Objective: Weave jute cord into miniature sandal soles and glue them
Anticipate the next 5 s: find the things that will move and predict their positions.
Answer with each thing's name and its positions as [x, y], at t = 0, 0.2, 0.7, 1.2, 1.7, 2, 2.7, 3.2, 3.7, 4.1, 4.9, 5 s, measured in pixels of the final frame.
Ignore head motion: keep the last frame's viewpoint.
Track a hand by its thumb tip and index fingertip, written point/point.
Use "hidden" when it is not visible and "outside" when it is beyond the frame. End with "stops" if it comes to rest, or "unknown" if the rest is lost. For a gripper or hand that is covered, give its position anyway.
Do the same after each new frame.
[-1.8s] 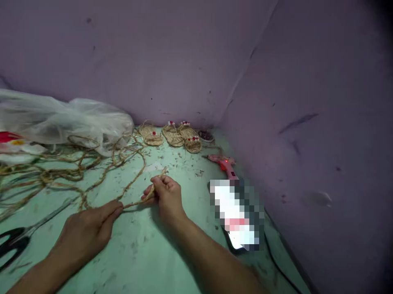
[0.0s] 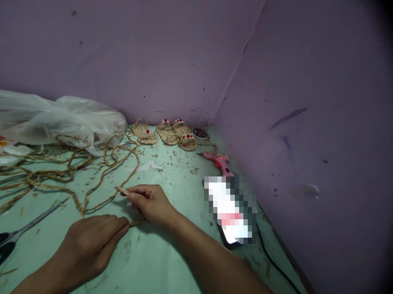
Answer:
braided jute cord: [134, 222] [133, 222] [132, 218] [129, 218] [125, 217] [122, 215] [121, 212] [120, 212] [115, 207] [119, 216] [139, 220] [140, 220]
right hand: [124, 195]/[119, 197] [126, 195]/[120, 194] [126, 199]/[118, 200] [127, 200]/[119, 201] [126, 200]/[119, 202] [126, 201]/[120, 204] [125, 206]/[118, 208] [123, 208]/[119, 211] [122, 207]/[121, 198] [115, 224]/[117, 211] [152, 222]/[153, 210] [153, 222]/[154, 211]

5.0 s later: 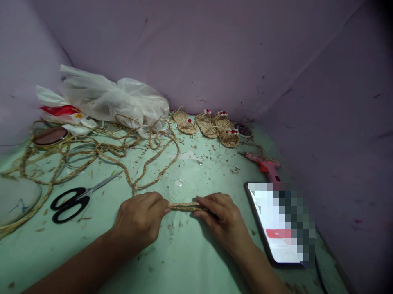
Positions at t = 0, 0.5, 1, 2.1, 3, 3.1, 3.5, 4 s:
braided jute cord: [182, 207] [182, 212] [178, 214] [178, 218] [185, 218] [185, 218] [185, 216] [175, 216]
left hand: [166, 205]/[169, 207] [162, 209]/[165, 216] [169, 212]/[168, 219] [170, 218]/[175, 211] [165, 216]/[175, 211] [165, 215]/[174, 211] [163, 214]/[167, 218] [168, 215]/[163, 221]
right hand: [195, 212]/[194, 201] [198, 212]/[195, 211] [186, 216]/[182, 206] [183, 224]/[183, 221] [198, 226]/[198, 219] [199, 224]/[198, 219] [204, 218]/[200, 217] [180, 219]/[174, 216]

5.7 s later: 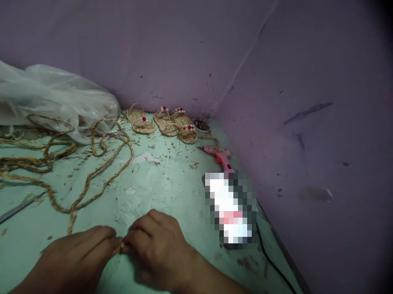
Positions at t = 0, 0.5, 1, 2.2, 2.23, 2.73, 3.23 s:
braided jute cord: [122, 244] [121, 250] [120, 239] [132, 234] [131, 235] [135, 217] [135, 218]
right hand: [126, 251]/[128, 243] [120, 257]/[127, 246] [126, 251]/[125, 232] [151, 229]/[151, 231] [150, 230]/[152, 230] [161, 206]/[162, 200] [156, 212]/[154, 208]

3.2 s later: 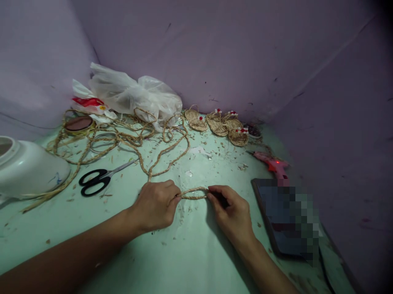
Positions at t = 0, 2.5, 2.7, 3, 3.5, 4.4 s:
braided jute cord: [193, 194] [193, 194] [194, 194] [194, 194] [180, 177] [180, 186]
pink hot glue gun: [275, 166] [287, 151] [303, 153] [321, 125] [204, 163] [190, 174]
left hand: [177, 197]/[178, 199] [177, 191]/[177, 198] [177, 191]/[177, 198] [177, 190]/[177, 197] [165, 184]/[172, 176] [178, 184]/[182, 195]
right hand: [210, 194]/[207, 191] [295, 146]/[296, 144] [327, 133]/[322, 134] [330, 135]/[314, 142] [198, 199]/[203, 168] [188, 215]/[193, 179]

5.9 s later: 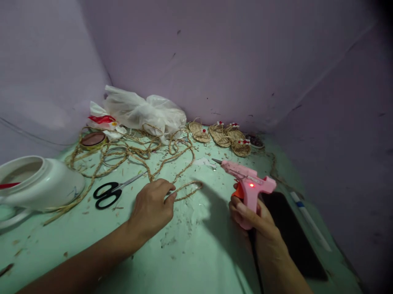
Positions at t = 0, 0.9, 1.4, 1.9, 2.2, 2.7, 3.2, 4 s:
braided jute cord: [186, 191] [189, 235] [191, 211] [184, 215] [175, 223] [173, 227] [173, 227] [177, 226]
pink hot glue gun: [249, 183] [274, 202] [247, 208] [221, 213] [214, 227] [209, 229] [210, 230] [212, 226]
left hand: [173, 193]/[175, 192] [176, 225]/[181, 236] [180, 202]/[179, 210] [175, 201]/[176, 207] [176, 200]/[174, 208] stops
right hand: [236, 201]/[235, 197] [243, 208]/[243, 210] unknown

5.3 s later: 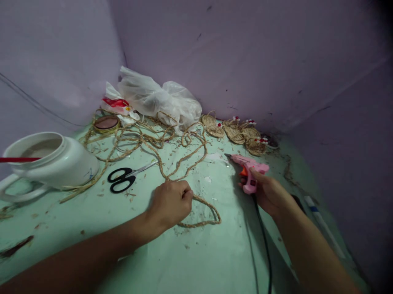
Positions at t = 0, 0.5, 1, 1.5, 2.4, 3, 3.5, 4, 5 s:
pink hot glue gun: [248, 170] [247, 171] [247, 171] [245, 165] [241, 200] [234, 200] [230, 199] [247, 193] [238, 219]
left hand: [188, 192]/[188, 199] [191, 187]/[190, 194] [191, 186]/[187, 195] [191, 185]/[188, 194] [195, 190]/[188, 197] [200, 173]/[196, 182] [203, 176]/[205, 174] [173, 154]/[172, 157] [190, 195]/[191, 201]
right hand: [248, 165]/[244, 170] [204, 192]/[201, 199] [206, 191]/[205, 200] [238, 171]/[244, 179] [235, 205]/[236, 211] [226, 208]/[229, 217] [222, 209]/[225, 219] [244, 208]/[242, 206] [239, 240]/[233, 223]

